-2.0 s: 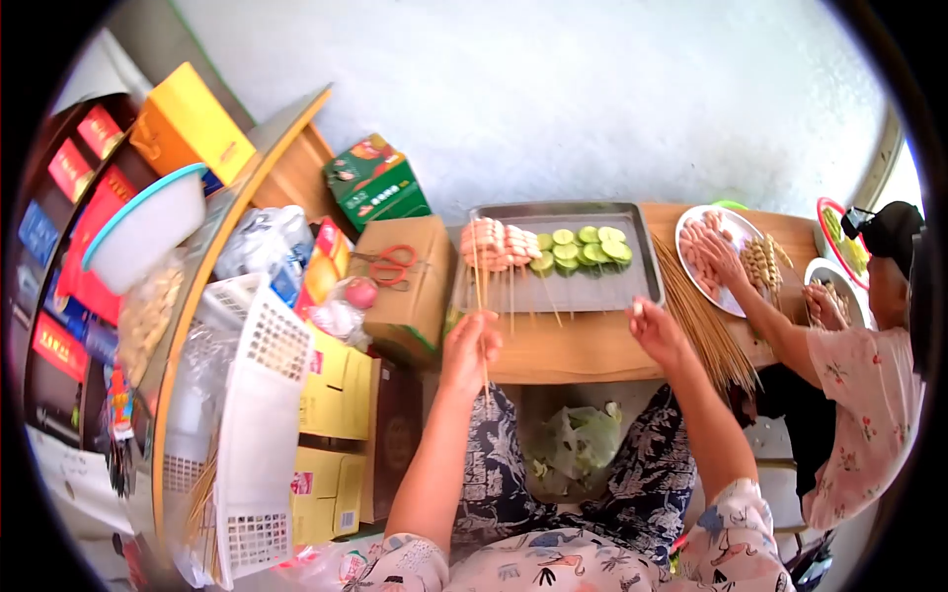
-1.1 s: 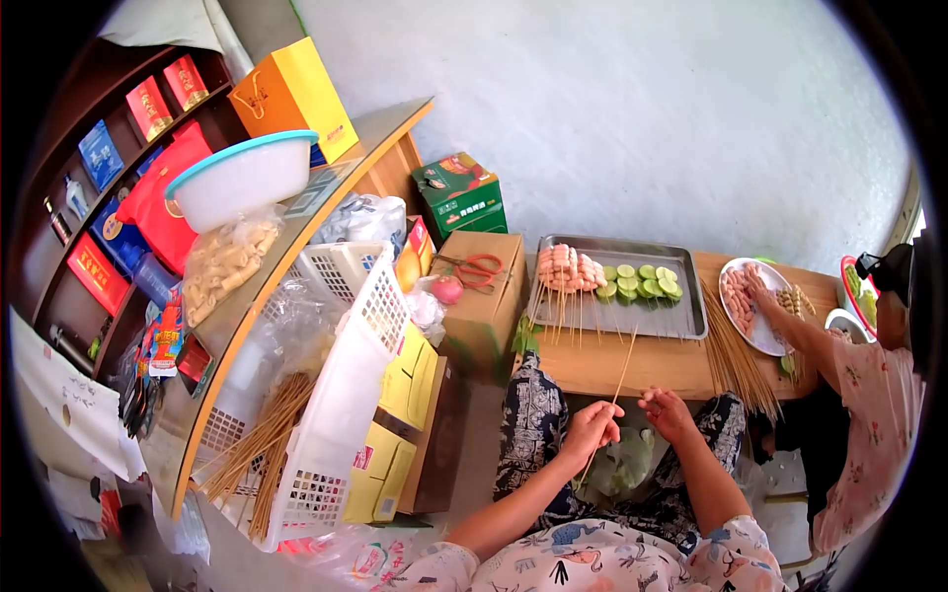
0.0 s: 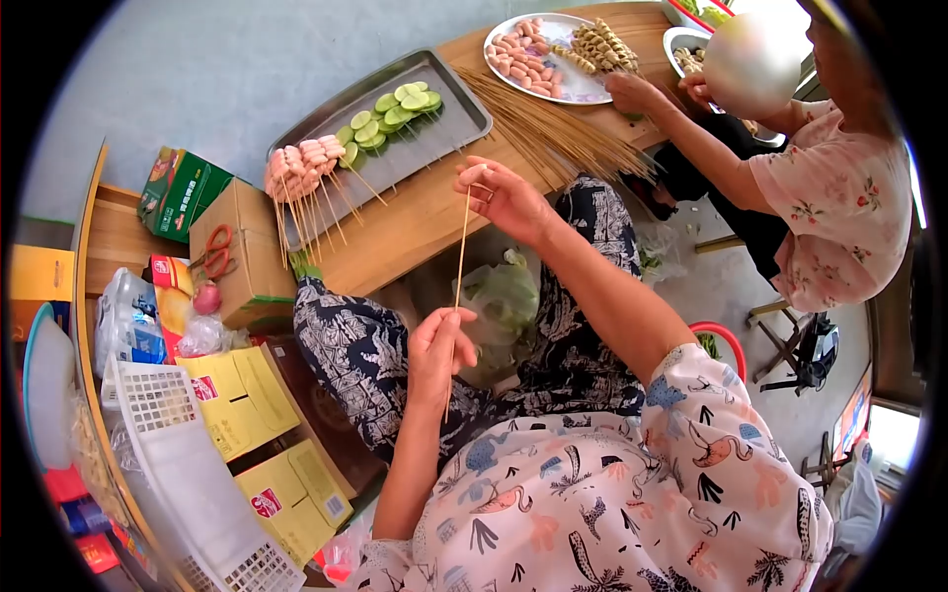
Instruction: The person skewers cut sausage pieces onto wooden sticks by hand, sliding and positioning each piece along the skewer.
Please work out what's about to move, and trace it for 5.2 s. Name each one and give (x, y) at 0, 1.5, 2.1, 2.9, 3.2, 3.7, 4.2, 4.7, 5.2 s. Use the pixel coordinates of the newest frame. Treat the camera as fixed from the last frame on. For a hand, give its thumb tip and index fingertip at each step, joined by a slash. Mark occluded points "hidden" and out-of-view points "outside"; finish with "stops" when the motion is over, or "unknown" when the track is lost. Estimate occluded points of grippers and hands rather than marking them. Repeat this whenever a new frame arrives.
wooden skewer: (458, 289) (464, 289) (464, 296) (398, 260) (277, 257) (282, 239) (291, 231) (295, 229) (402, 271)
small pale pink sausage: (471, 175) (468, 187) (464, 190) (392, 218) (253, 213) (264, 196) (278, 193) (282, 196) (400, 238)
left hand: (454, 314)/(472, 318) (461, 308)/(478, 313) (461, 301)/(479, 305) (397, 270)/(413, 267) (272, 260)/(288, 247) (274, 246)/(293, 231) (286, 243)/(305, 234) (292, 242)/(313, 237) (400, 287)/(417, 287)
right hand: (488, 169)/(470, 160) (486, 174)/(465, 171) (483, 178)/(461, 174) (473, 188)/(451, 180) (512, 102)/(503, 59) (542, 112)/(537, 110) (547, 98)/(546, 91) (553, 78)/(561, 81) (482, 155)/(479, 154)

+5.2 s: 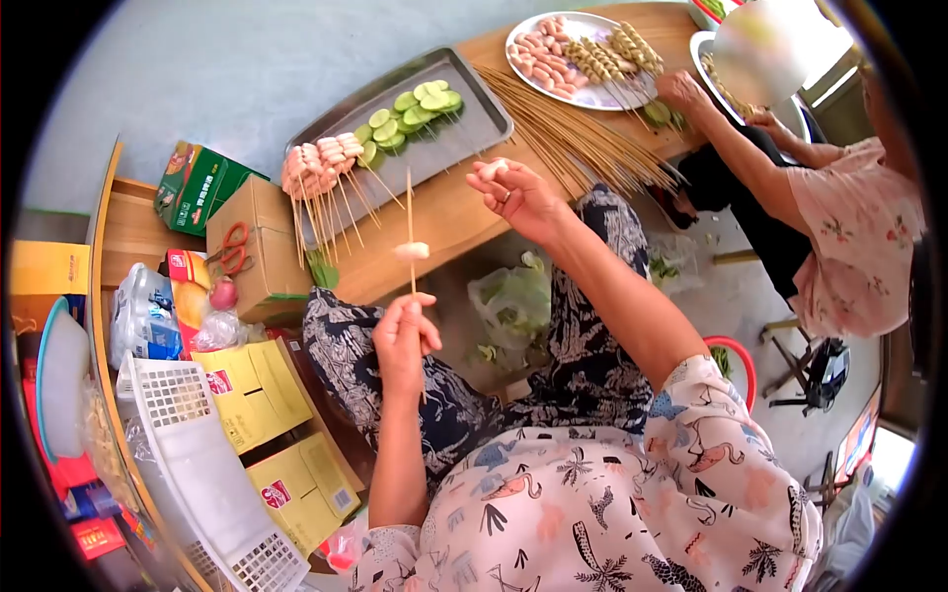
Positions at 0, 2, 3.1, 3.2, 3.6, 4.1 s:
wooden skewer: (413, 284) (474, 306) (473, 310) (471, 310) (466, 303) (459, 295)
small pale pink sausage: (412, 252) (478, 272) (475, 272) (474, 272) (468, 267) (459, 261)
small pink sausage: (490, 170) (490, 187) (485, 198) (483, 198) (472, 213) (460, 240)
left hand: (411, 301)/(428, 300) (470, 318)/(487, 323) (470, 318)/(485, 321) (469, 317)/(484, 321) (463, 312)/(479, 315) (458, 306)/(474, 309)
right hand: (499, 167)/(495, 165) (502, 180)/(479, 169) (494, 194)/(483, 165) (493, 196)/(485, 166) (480, 204)/(471, 179) (467, 235)/(448, 206)

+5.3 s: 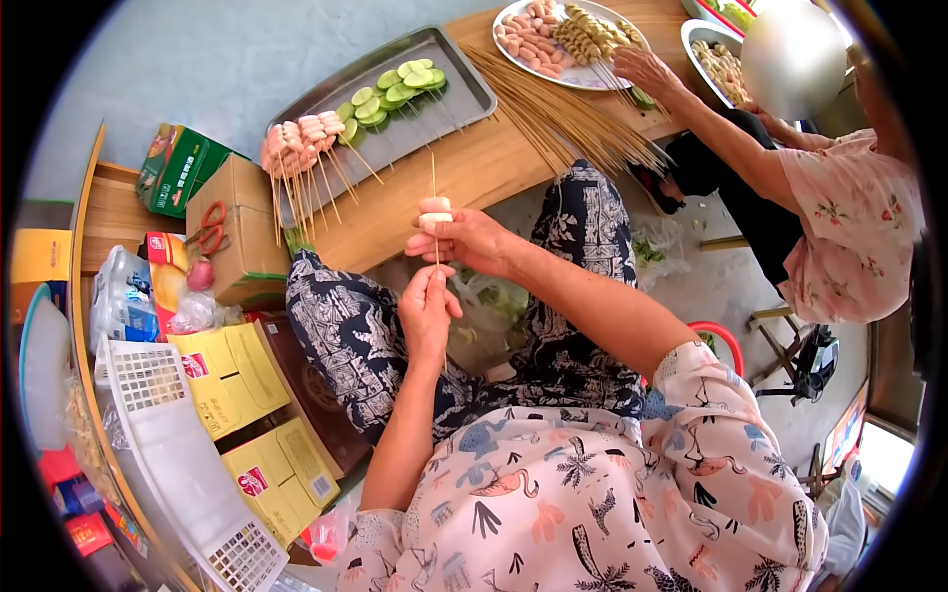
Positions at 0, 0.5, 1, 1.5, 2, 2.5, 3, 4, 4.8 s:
wooden skewer: (437, 262) (417, 259) (236, 263) (239, 259) (248, 250) (252, 240) (255, 231) (406, 278) (448, 270)
small pale pink sausage: (436, 222) (409, 213) (201, 231) (203, 224) (216, 210) (227, 199) (237, 199) (406, 234) (454, 225)
small pink sausage: (434, 204) (406, 198) (192, 223) (194, 214) (206, 198) (220, 186) (229, 184) (405, 216) (456, 206)
left hand: (437, 272)/(452, 275) (418, 270)/(432, 269) (233, 262)/(247, 245) (239, 263)/(252, 245) (251, 255)/(261, 240) (259, 247)/(271, 235) (267, 249)/(279, 236) (407, 300)/(422, 295) (447, 289)/(463, 286)
right hand: (426, 221)/(417, 224) (429, 211)/(408, 208) (433, 218)/(424, 218) (435, 66)/(429, 52) (530, 108)/(523, 106) (549, 70)/(545, 58) (541, 65)/(535, 49) (467, 133)/(456, 133) (484, 132)/(457, 131)

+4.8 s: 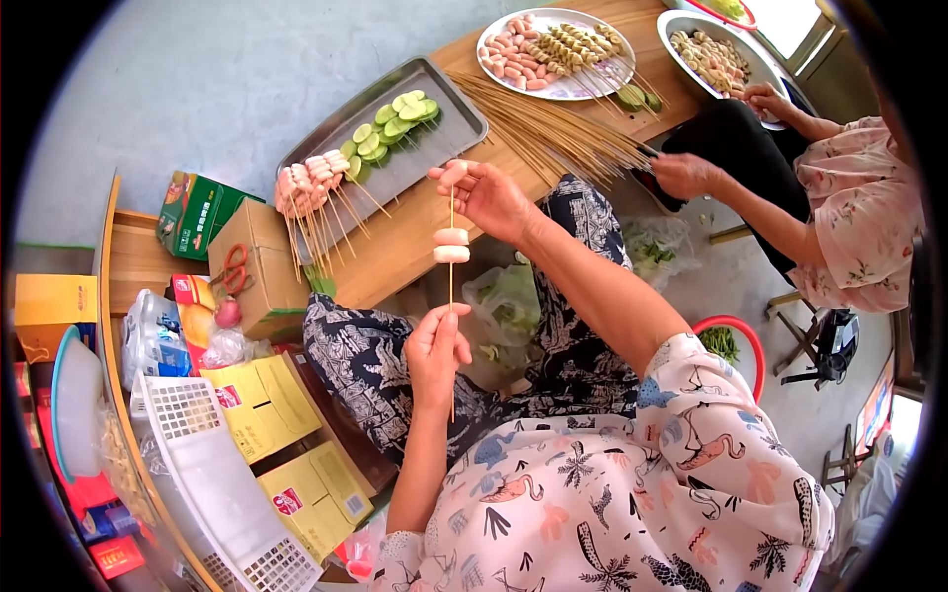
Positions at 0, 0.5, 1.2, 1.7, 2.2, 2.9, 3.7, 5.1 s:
wooden skewer: (450, 296) (451, 295) (452, 294) (452, 297) (453, 290) (453, 283) (444, 281) (438, 280)
small pale pink sausage: (452, 255) (452, 253) (451, 250) (451, 251) (451, 246) (451, 240) (440, 236) (432, 237)
small pink sausage: (452, 237) (451, 235) (451, 232) (451, 234) (449, 229) (450, 224) (439, 220) (429, 222)
small pink sausage: (452, 175) (449, 176) (449, 178) (449, 183) (444, 180) (446, 183) (436, 205) (425, 205)
right hand: (472, 163)/(447, 164) (468, 165)/(443, 165) (467, 168)/(442, 165) (467, 169)/(442, 168) (461, 170)/(437, 170) (464, 166)/(437, 170) (448, 188)/(424, 197) (434, 194)/(413, 207)

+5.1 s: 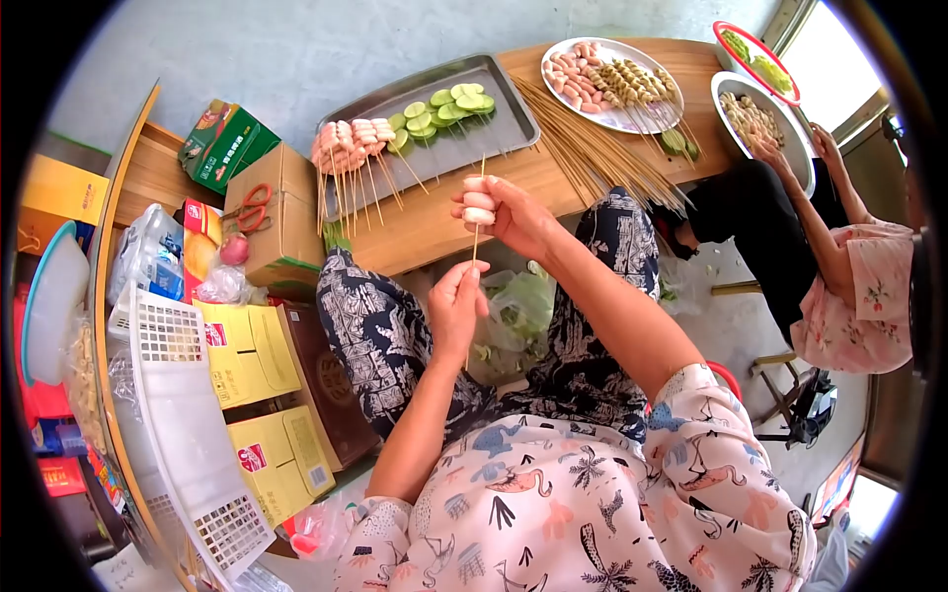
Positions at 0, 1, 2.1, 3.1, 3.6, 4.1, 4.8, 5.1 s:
wooden skewer: (474, 259) (324, 212) (314, 212) (430, 234) (436, 237) (427, 232) (447, 226) (451, 227)
small pale pink sausage: (478, 216) (302, 170) (296, 177) (425, 188) (429, 191) (423, 187) (446, 190) (452, 194)
small pink sausage: (480, 201) (296, 156) (289, 163) (424, 171) (429, 175) (419, 172) (446, 175) (452, 180)
small pink sausage: (480, 185) (289, 140) (280, 148) (421, 155) (427, 159) (418, 158) (446, 161) (452, 164)
left hand: (473, 268)/(485, 264) (324, 223)/(340, 211) (321, 232)/(337, 220) (428, 241)/(445, 239) (436, 242)/(451, 241) (427, 240)/(441, 238) (445, 240)/(459, 240) (449, 242)/(463, 244)
right hand: (492, 177)/(466, 185) (503, 175)/(496, 171) (250, 499)/(205, 478) (424, 159)/(409, 160) (426, 169)/(416, 166) (526, 104)/(517, 104) (585, 104)/(586, 98) (583, 105)/(583, 100)

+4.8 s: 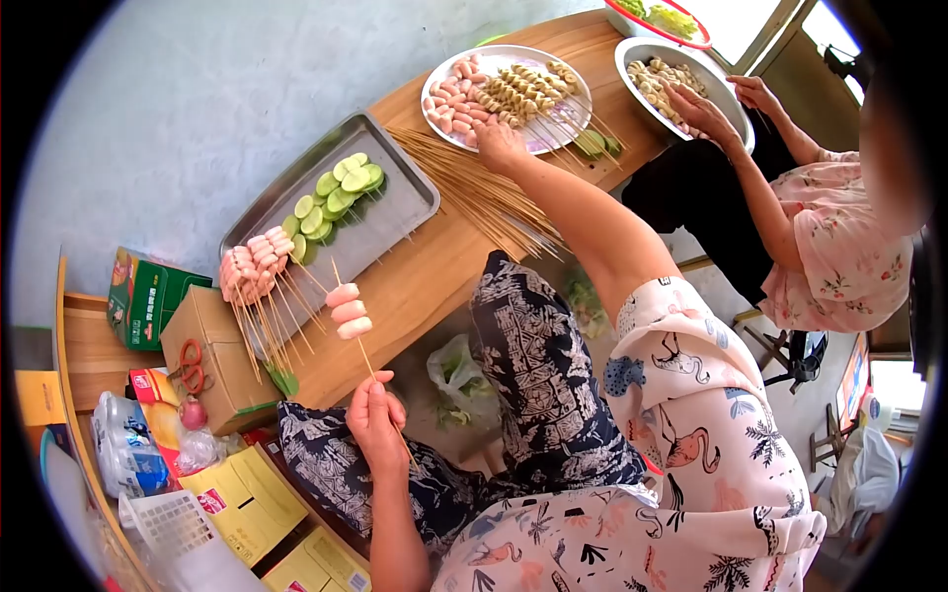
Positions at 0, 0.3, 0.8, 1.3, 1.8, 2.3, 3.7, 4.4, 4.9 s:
wooden skewer: (370, 367) (375, 366) (383, 365) (405, 402) (431, 410) (427, 408) (416, 403) (419, 394) (422, 393)
small pale pink sausage: (354, 327) (363, 328) (373, 324) (396, 358) (422, 363) (418, 361) (403, 355) (407, 349) (409, 347)
small pink sausage: (348, 311) (357, 311) (368, 306) (390, 339) (419, 345) (414, 342) (398, 335) (403, 333) (404, 330)
small pink sausage: (342, 295) (351, 293) (362, 289) (385, 321) (416, 325) (410, 323) (392, 318) (397, 314) (398, 311)
small pink sausage: hidden hidden hidden (400, 248) (407, 260) (400, 270) (386, 296) (393, 297) (396, 292)
left hand: (374, 384)/(388, 375) (379, 384)/(394, 377) (387, 382)/(402, 375) (408, 421)/(424, 413) (433, 427)/(449, 419) (431, 423)/(447, 415) (420, 417)/(436, 407) (424, 409)/(437, 399) (424, 405)/(440, 395)
right hand: (479, 139)/(479, 130) (478, 141)/(476, 134) (463, 124)/(465, 124) (419, 232)/(409, 247) (422, 246)/(407, 261) (414, 256)/(397, 272) (401, 278)/(375, 284) (387, 313)/(371, 293) (388, 307)/(374, 292)

